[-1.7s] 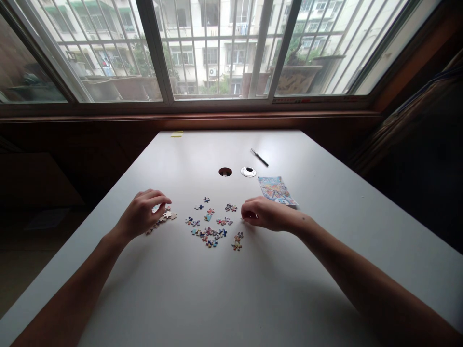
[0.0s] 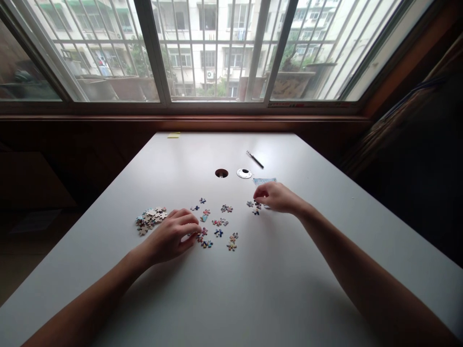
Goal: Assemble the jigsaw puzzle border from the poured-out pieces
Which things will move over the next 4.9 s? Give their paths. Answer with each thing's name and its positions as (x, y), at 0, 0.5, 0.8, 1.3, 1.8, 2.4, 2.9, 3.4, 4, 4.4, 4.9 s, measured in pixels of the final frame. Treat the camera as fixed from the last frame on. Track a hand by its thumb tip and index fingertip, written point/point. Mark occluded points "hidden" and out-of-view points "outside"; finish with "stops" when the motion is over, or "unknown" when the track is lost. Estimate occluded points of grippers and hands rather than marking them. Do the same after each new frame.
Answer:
purple patterned puzzle piece: hidden hidden (203, 233) (223, 220) (252, 201) hidden hidden hidden hidden hidden hidden
left hand: (196, 234)/(201, 236) (194, 231)/(200, 233) (203, 231)/(207, 230) (202, 223)/(207, 221) (198, 232)/(204, 234) (189, 226)/(197, 228) (178, 222)/(186, 219) (183, 223)/(189, 220) (177, 220)/(185, 217) (182, 225)/(189, 221) (182, 226)/(188, 224)
right hand: (258, 199)/(255, 200) (250, 203)/(246, 206) (230, 213)/(227, 216) (226, 215)/(221, 212) (256, 199)/(253, 199) (250, 219)/(243, 222) (250, 216)/(246, 220) (250, 220)/(245, 224) stops

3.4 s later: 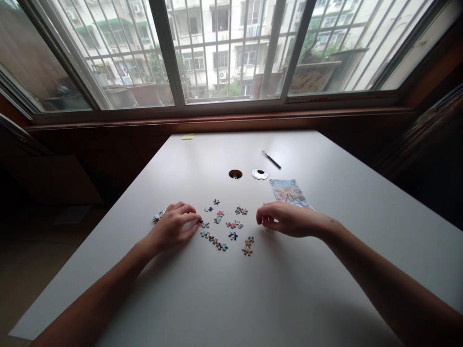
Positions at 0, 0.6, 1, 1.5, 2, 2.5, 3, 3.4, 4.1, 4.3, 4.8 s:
teal and yellow puzzle piece: (204, 234) (204, 234) (204, 234) (204, 234) (204, 234) (204, 234) (205, 234) (206, 232) (270, 206) hidden hidden
dark blue patterned puzzle piece: hidden hidden hidden hidden hidden hidden hidden hidden (207, 226) (206, 224) (229, 249)
left hand: (197, 224)/(203, 221) (192, 220)/(199, 218) (196, 226)/(203, 223) (196, 227)/(202, 225) (196, 227)/(203, 225) (195, 226)/(202, 222) (202, 232)/(205, 232) (206, 233)/(205, 236) (205, 225)/(207, 224) (205, 224)/(205, 225) (229, 257)/(230, 256)
right hand: (267, 224)/(261, 228) (266, 226)/(261, 230) (265, 227)/(261, 232) (264, 227)/(263, 231) (265, 227)/(263, 232) (265, 228)/(264, 232) (266, 228)/(264, 232) (258, 228)/(259, 232) (268, 204)/(269, 206) (272, 218)/(271, 219) (233, 253)/(227, 254)

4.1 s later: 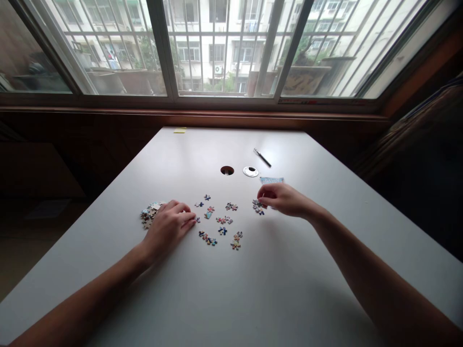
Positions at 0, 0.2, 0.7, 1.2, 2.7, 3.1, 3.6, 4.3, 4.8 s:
turquoise puzzle piece: (208, 216) (208, 216) (208, 216) (208, 216) (248, 209) (278, 218) stops
dark blue patterned puzzle piece: (197, 221) (196, 219) (218, 244) (264, 214) (261, 219) (261, 219) hidden hidden hidden
mottled puzzle piece: hidden hidden hidden hidden hidden hidden (156, 208) (212, 237) (213, 239)
left hand: (195, 220)/(197, 219) (195, 219)/(195, 220) (218, 251)/(219, 250) (194, 215)/(194, 217) (201, 223)/(204, 224) (165, 194)/(168, 193) (167, 215)/(173, 208) (211, 236)/(211, 242) (214, 242)/(213, 249)
right hand: (258, 200)/(259, 202) (260, 214)/(259, 214) (222, 247)/(217, 249) (267, 213)/(266, 213) (250, 209)/(253, 213) (281, 217)/(285, 218) (275, 219)/(280, 221) (215, 241)/(217, 239) (211, 243)/(216, 247)

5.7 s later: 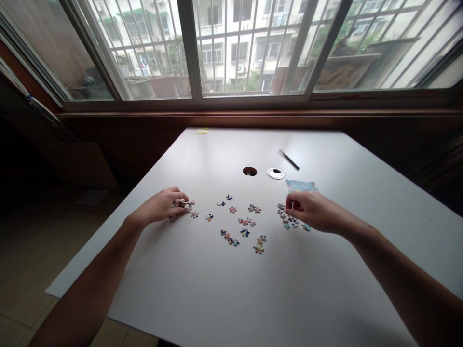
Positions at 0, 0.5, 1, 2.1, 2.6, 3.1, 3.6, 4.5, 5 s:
dark red patterned puzzle piece: hidden hidden hidden (190, 213) (189, 209) (236, 255) (293, 225) hidden hidden
left hand: (188, 211)/(189, 204) (183, 199)/(185, 197) (190, 211)/(190, 213) (191, 222)/(195, 216) (187, 211)/(192, 203) (238, 261)/(238, 247) (197, 199)/(194, 197) (182, 201)/(189, 197) (183, 216)/(191, 209)
right hand: (286, 210)/(290, 214) (284, 214)/(289, 218) (283, 217)/(288, 220) (282, 219)/(287, 223) (281, 219)/(286, 223) (238, 263)/(242, 253) (296, 224)/(293, 223) (216, 239)/(230, 207) (202, 230)/(205, 218)

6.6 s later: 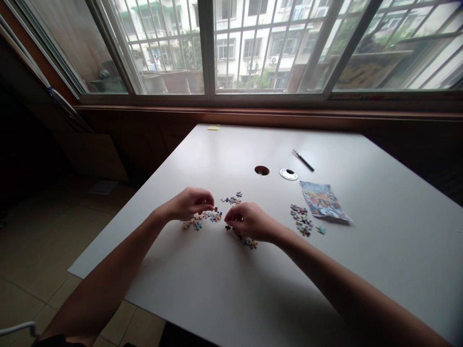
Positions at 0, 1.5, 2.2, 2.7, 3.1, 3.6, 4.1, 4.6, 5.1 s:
pale blue puzzle piece: hidden (231, 212) (249, 210) (293, 218) hidden hidden hidden hidden hidden
gray-blue puzzle piece: hidden hidden (233, 209) (229, 208) (233, 210) (262, 200) (287, 205) stops
left hand: (213, 207)/(212, 208) (230, 215)/(229, 212) (233, 208)/(228, 202) (230, 204)/(223, 195) (233, 208)/(227, 200) (231, 205)/(225, 192) (210, 199)/(212, 199) (219, 222)/(221, 221) (211, 205)/(211, 207)
right hand: (232, 222)/(225, 223) (298, 210)/(289, 210) (253, 210)/(246, 205) (301, 220)/(293, 212) (246, 213)/(244, 211) (261, 199)/(257, 200) (285, 200)/(280, 196) (256, 210)/(252, 214) (224, 219)/(220, 216)

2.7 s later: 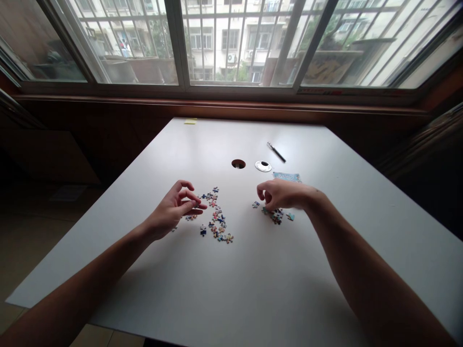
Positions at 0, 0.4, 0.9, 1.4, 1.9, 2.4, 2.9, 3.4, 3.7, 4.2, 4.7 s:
gray-blue puzzle piece: (198, 205) (202, 207) (234, 194) (258, 197) stops
reddish brown puzzle piece: hidden hidden hidden hidden hidden (193, 218) (202, 213) (245, 190) (249, 192) hidden hidden
left hand: (201, 201)/(195, 192) (203, 205)/(199, 197) (202, 202)/(196, 188) (181, 197)/(184, 197) (192, 220)/(195, 220) (184, 203)/(184, 206) (188, 210)/(188, 212) (184, 196)/(184, 199) (174, 217)/(172, 215) (190, 205)/(192, 208) (168, 224)/(167, 226)
right hand: (272, 209)/(265, 203) (216, 209)/(216, 207) (234, 193)/(231, 194) (258, 192)/(254, 188) (229, 205)/(225, 209) (197, 217)/(194, 214) (209, 212)/(206, 214) (248, 188)/(245, 190) (252, 189)/(248, 189) (248, 188)/(244, 190) (246, 189)/(242, 191)

